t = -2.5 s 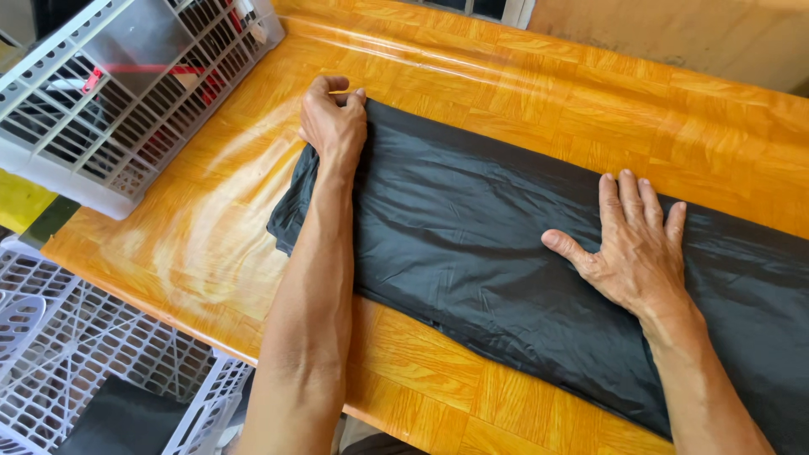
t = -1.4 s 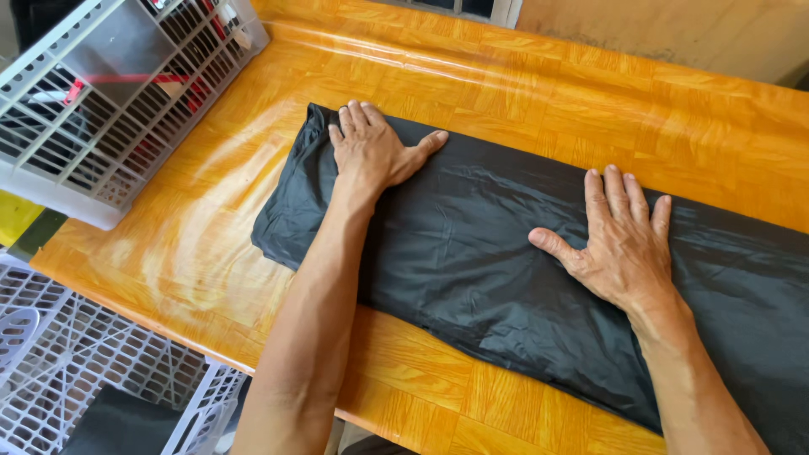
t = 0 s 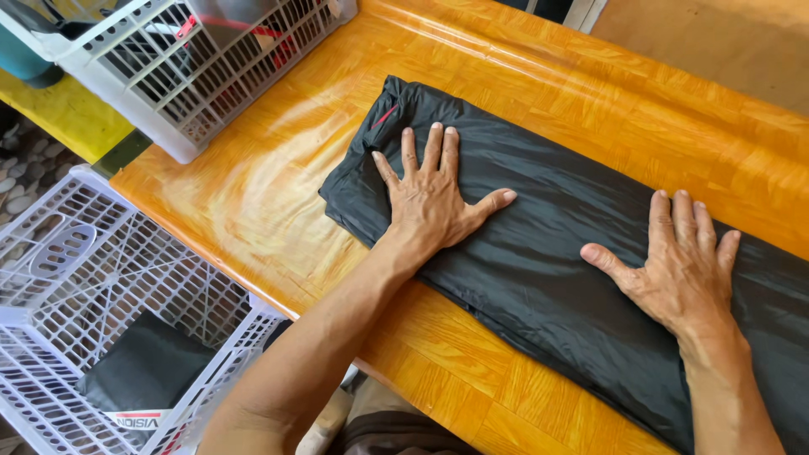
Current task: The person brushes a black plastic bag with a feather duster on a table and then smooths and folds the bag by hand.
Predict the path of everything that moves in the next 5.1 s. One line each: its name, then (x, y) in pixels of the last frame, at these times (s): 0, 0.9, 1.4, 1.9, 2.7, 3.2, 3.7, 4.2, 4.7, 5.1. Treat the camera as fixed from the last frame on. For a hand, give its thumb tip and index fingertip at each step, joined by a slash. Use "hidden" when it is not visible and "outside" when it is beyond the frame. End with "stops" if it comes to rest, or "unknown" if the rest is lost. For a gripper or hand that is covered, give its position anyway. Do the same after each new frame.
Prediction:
black plastic bag: (613, 278) (612, 270) (609, 276) (609, 277) (652, 306) (655, 312) (622, 291) (654, 309) (621, 288) (607, 287)
left hand: (514, 193)/(450, 128) (555, 177)/(507, 127) (504, 159)/(427, 99) (498, 166)/(425, 97) (622, 382)/(613, 256) (613, 367)/(597, 257) (554, 294)/(521, 218) (559, 300)/(525, 221) (510, 266)/(464, 198) (455, 236)/(384, 186)
right hand: (588, 251)/(661, 195) (587, 254)/(651, 192) (589, 253)/(651, 194) (589, 253)/(652, 194) (600, 255)/(657, 191) (599, 319)/(635, 260) (560, 315)/(611, 259) (584, 233)/(634, 188) (567, 235)/(617, 194) (569, 237)/(618, 196)

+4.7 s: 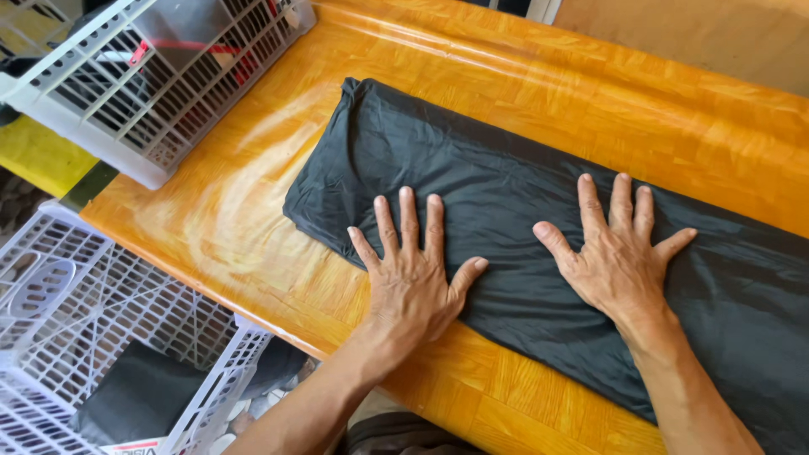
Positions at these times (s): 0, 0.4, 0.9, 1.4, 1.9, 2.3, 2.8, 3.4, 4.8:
black plastic bag: (594, 272) (580, 273) (583, 279) (581, 278) (579, 270) (580, 273) (581, 273) (577, 274) (584, 272)
left hand: (485, 260)/(434, 198) (429, 236)/(354, 194) (282, 206)/(270, 181) (286, 205)/(293, 176) (294, 204)/(293, 188) (290, 206)/(294, 185) (290, 201)/(295, 186) (475, 176)/(458, 125) (439, 143)/(414, 109)
right hand: (538, 225)/(584, 179) (540, 227)/(585, 181) (537, 227)/(584, 182) (537, 227)/(585, 180) (529, 235)/(583, 180) (521, 243)/(584, 180) (518, 244)/(584, 181) (520, 246)/(587, 182) (438, 182)/(467, 137)

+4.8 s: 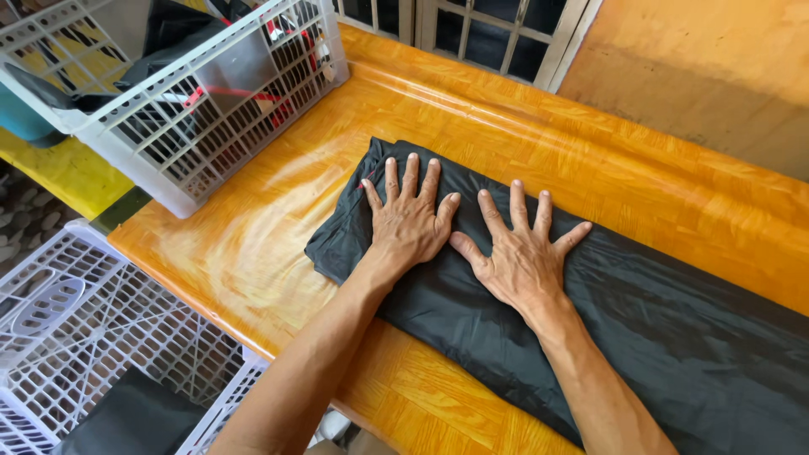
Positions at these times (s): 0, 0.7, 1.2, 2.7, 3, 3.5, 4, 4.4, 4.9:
black plastic bag: (594, 331) (595, 333) (597, 329) (573, 327) (570, 327) (563, 322) (569, 331) (610, 348) (597, 345)
left hand: (458, 197)/(435, 164) (412, 142)/(400, 131) (409, 136)/(403, 135) (383, 176)/(364, 157) (369, 191)/(355, 180) (335, 224)/(324, 203) (306, 250)/(303, 240) (497, 329)/(475, 257) (501, 359)/(492, 270)
right hand: (457, 233)/(484, 193) (454, 235)/(480, 198) (451, 239)/(481, 196) (438, 255)/(478, 196) (439, 255)/(480, 197) (438, 253)/(479, 195) (438, 253)/(480, 196) (478, 223)/(496, 190) (629, 299)/(655, 261)

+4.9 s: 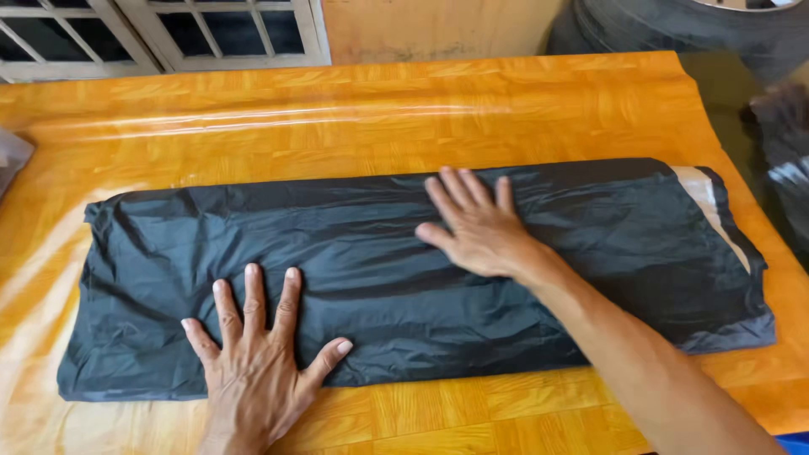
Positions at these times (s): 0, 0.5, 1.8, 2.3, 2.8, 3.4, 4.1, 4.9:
black plastic bag: (417, 278) (428, 277) (449, 277) (435, 287) (400, 283) (427, 273) stops
left hand: (347, 346)/(292, 272) (344, 344)/(290, 275) (363, 412)/(325, 294) (286, 363)/(296, 331) (274, 183)/(303, 173) (328, 212)/(339, 197) (400, 176)/(405, 174) (402, 180)/(391, 183)
right hand: (418, 225)/(429, 178) (471, 397)/(460, 322) (452, 338)/(441, 334) (553, 322)/(517, 311) (531, 131)/(524, 103) (467, 183)/(457, 172) (442, 179)/(443, 140) (456, 193)/(459, 150)

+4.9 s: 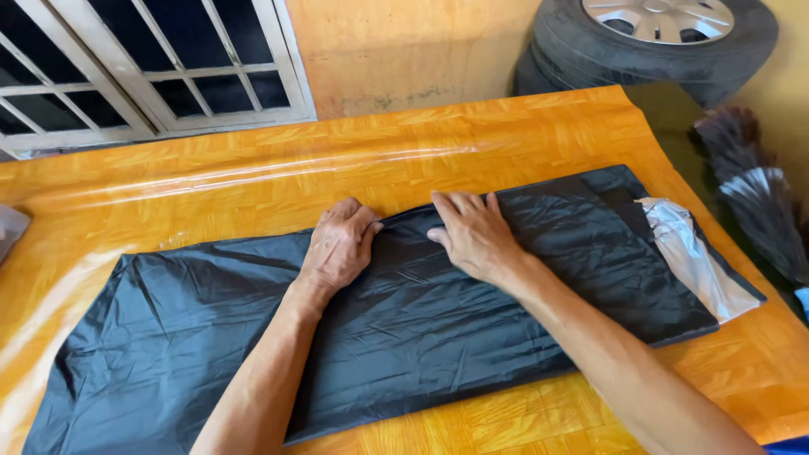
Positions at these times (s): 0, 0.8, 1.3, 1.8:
left hand: (379, 226)/(370, 229) (376, 217)/(385, 221) (379, 222)/(382, 220) (379, 224)/(377, 228)
right hand: (432, 234)/(432, 194) (430, 227)/(429, 196) (379, 334)/(382, 273) (573, 296)/(582, 248)

